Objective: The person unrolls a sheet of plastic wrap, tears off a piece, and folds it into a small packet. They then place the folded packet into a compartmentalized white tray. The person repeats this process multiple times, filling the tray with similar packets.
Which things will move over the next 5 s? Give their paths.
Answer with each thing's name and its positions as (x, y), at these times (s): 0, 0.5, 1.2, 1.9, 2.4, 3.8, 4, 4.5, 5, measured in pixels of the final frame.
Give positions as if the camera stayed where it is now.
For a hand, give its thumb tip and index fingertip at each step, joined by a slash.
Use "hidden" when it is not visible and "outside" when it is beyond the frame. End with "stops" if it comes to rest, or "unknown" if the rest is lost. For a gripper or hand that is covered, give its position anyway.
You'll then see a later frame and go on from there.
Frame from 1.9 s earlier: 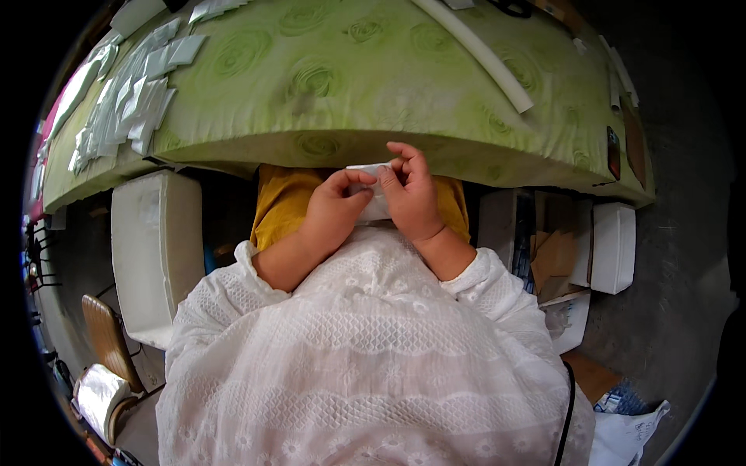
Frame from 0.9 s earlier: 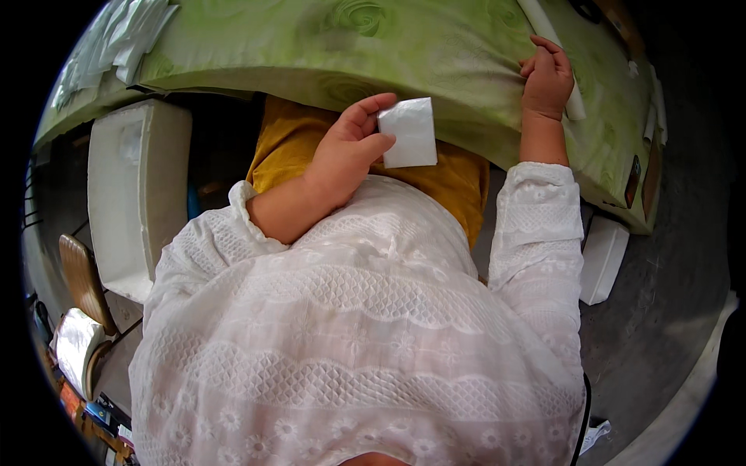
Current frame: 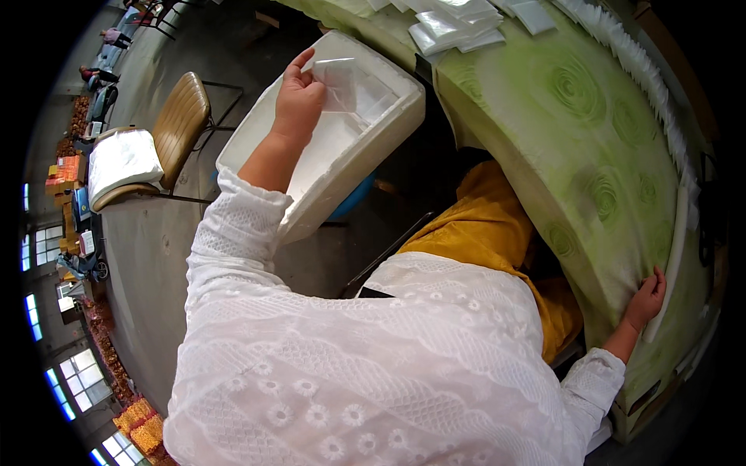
small folded plastic packet: (335, 85) (352, 81) (343, 81) stops
stack of folded plastic packets: (457, 28) (457, 28) (457, 28) (457, 28) (457, 28) (468, 19) (471, 14) (513, 45) (523, 67)
left hand: (325, 87)/(318, 53) (339, 78)/(340, 59) (333, 85)/(327, 78) (305, 71)/(323, 72) (371, 153)/(361, 101) (458, 47)/(458, 21) (467, 61)/(465, 26) (488, 56)/outside (522, 104)/(506, 28)
right hand: (653, 276)/(655, 267) (652, 281)/(653, 272) (650, 285)/(652, 277) (650, 285)/(652, 278) (645, 280)/(647, 273) (471, 14)/(465, 20) (465, 14)/(471, 23) (507, 40)/(518, 35) (512, 95)/(549, 47)

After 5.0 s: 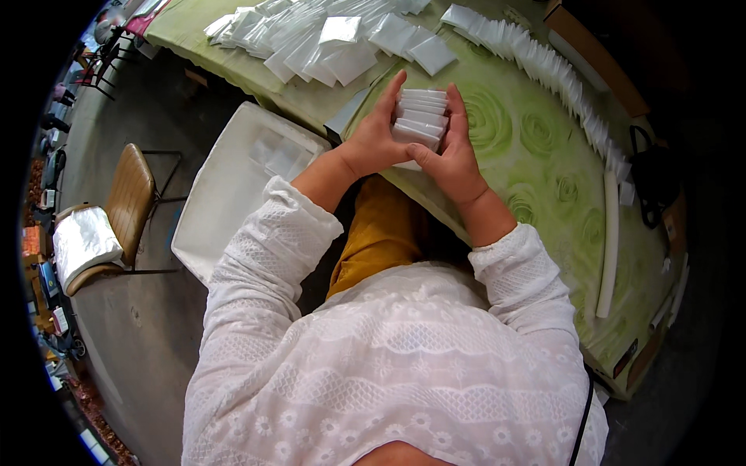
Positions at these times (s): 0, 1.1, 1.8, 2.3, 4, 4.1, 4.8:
stack of folded plastic packets: (420, 120) (427, 141) (276, 212) (286, 199) hidden hidden hidden
left hand: (425, 151)/(405, 78) (422, 165)/(415, 111) (276, 212)/(279, 203) (288, 201)/(280, 185) (383, 16)/outside (390, 25)/outside (399, 48)/(371, 10)
right hand: (411, 149)/(446, 88) (406, 167)/(452, 108) (389, 200)/(387, 153) (393, 204)/(386, 167) (429, 67)/(439, 51) (428, 67)/(439, 52) (423, 63)/(433, 51)

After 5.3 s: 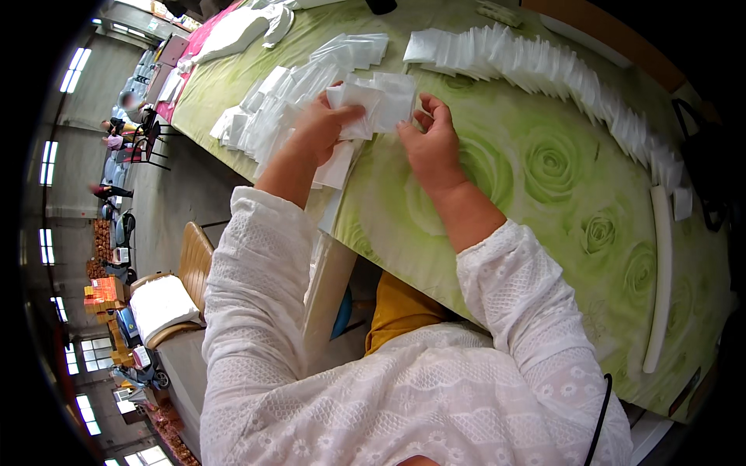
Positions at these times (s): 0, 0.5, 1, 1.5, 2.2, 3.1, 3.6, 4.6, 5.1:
stack of folded plastic packets: (373, 104) (383, 139) (392, 212) (407, 238) (286, 275) (301, 269) stops
stack of folded plastic packets: hidden (309, 161) (309, 161) (309, 161) (309, 161) (309, 161) (309, 161) (330, 157) (378, 219)
left hand: (365, 110)/(349, 88) (362, 153)/(343, 126) (413, 240)/(359, 152) (426, 247)/(395, 191) (288, 264)/(292, 258) (269, 228)/(263, 208) (307, 160)/(285, 143) (331, 171)/(300, 132) (407, 261)/(342, 170)
right hand: (400, 123)/(421, 98) (441, 112)/(436, 102) (410, 214)/(438, 151) (415, 242)/(431, 189) (435, 274)/(431, 229) (421, 247)/(420, 214) (369, 185)/(367, 162) (352, 189)/(368, 145) (383, 246)/(391, 179)

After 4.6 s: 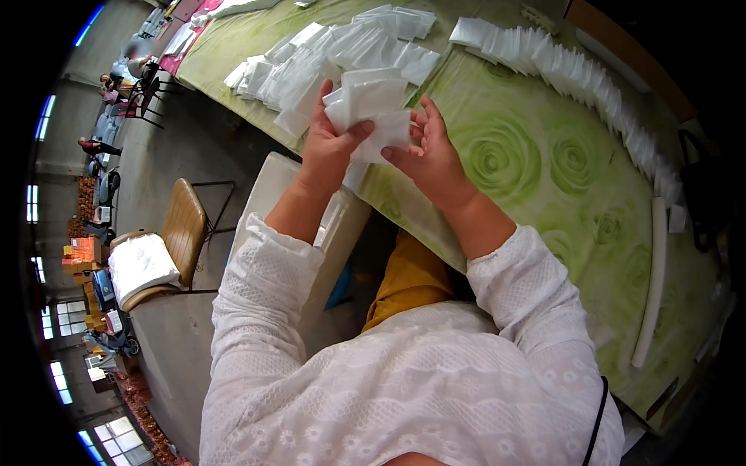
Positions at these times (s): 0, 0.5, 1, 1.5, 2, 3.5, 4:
stack of folded plastic packets: (371, 111) (418, 177) (409, 198) (272, 225) (295, 219) (295, 209) (289, 208)
left hand: (370, 124)/(339, 83) (439, 224)/(385, 125) (410, 221)/(383, 154) (267, 220)/(268, 206) (292, 214)/(292, 200) (287, 197)/(284, 206) (254, 202)/(276, 198)
right hand: (388, 147)/(407, 108) (412, 208)/(435, 141) (407, 208)/(418, 166) (363, 259)/(363, 217) (396, 279)/(388, 240) (405, 281)/(396, 254) (408, 281)/(401, 254)

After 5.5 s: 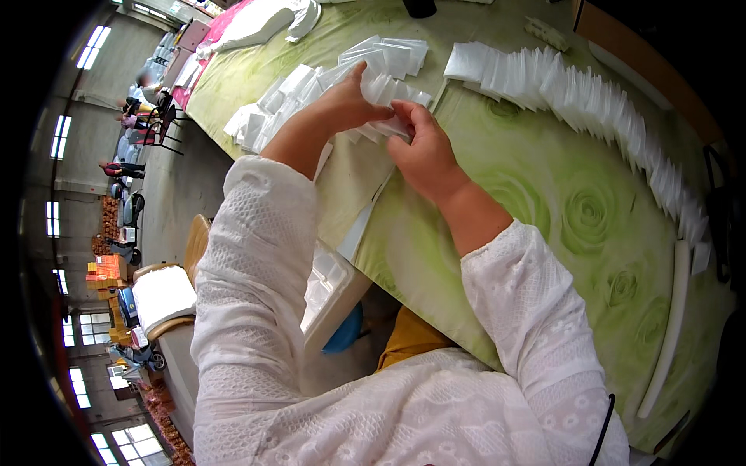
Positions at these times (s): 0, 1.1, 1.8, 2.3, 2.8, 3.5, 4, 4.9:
stack of folded plastic packets: (390, 103) (412, 280) (262, 324) (303, 324) stops
stack of folded plastic packets: hidden (288, 175) (288, 175) (288, 175) (288, 175) (294, 147) (311, 141) (419, 238)
left hand: (391, 115)/(360, 69) (434, 282)/(397, 205) (276, 295)/(288, 283) (318, 312)/(322, 293) (309, 311)/(308, 291) (315, 166)/(266, 149) (325, 156)/(292, 120) (428, 285)/(400, 192)
right hand: (393, 137)/(397, 106) (429, 275)/(449, 218) (409, 353)/(406, 305) (426, 339)/(420, 300) (427, 347)/(422, 311) (421, 211)/(418, 192) (420, 213)/(413, 195) (421, 274)/(440, 205)

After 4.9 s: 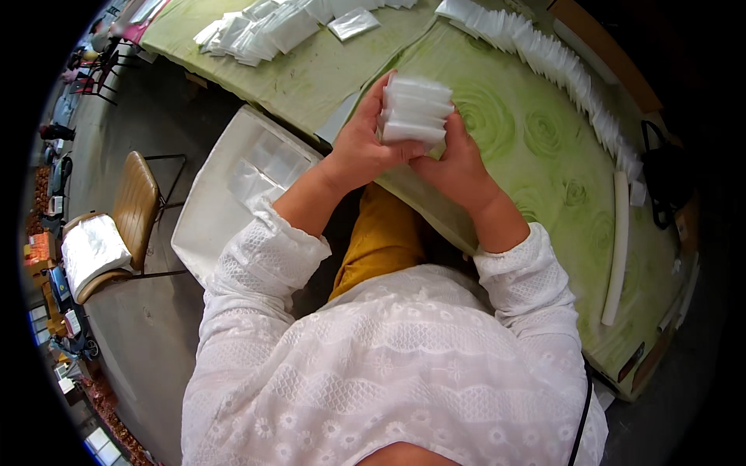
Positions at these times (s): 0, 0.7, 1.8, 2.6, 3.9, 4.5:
stack of folded plastic packets: (415, 112) (277, 189) (235, 259) (252, 262) hidden hidden
small folded plastic packet: (353, 24) (353, 24) (353, 24) (353, 24) (353, 24) (343, 38)
left hand: (424, 150)/(396, 78) (260, 174)/(290, 165) (233, 256)/(246, 239) (235, 234)/(230, 221) (306, 73)/(300, 52) (345, 34)/(333, 18)
right hand: (406, 154)/(433, 91) (358, 222)/(360, 159) (417, 208)/(406, 172) (420, 208)/(409, 172) (414, 197)/(403, 174) (403, 175)/(392, 152)

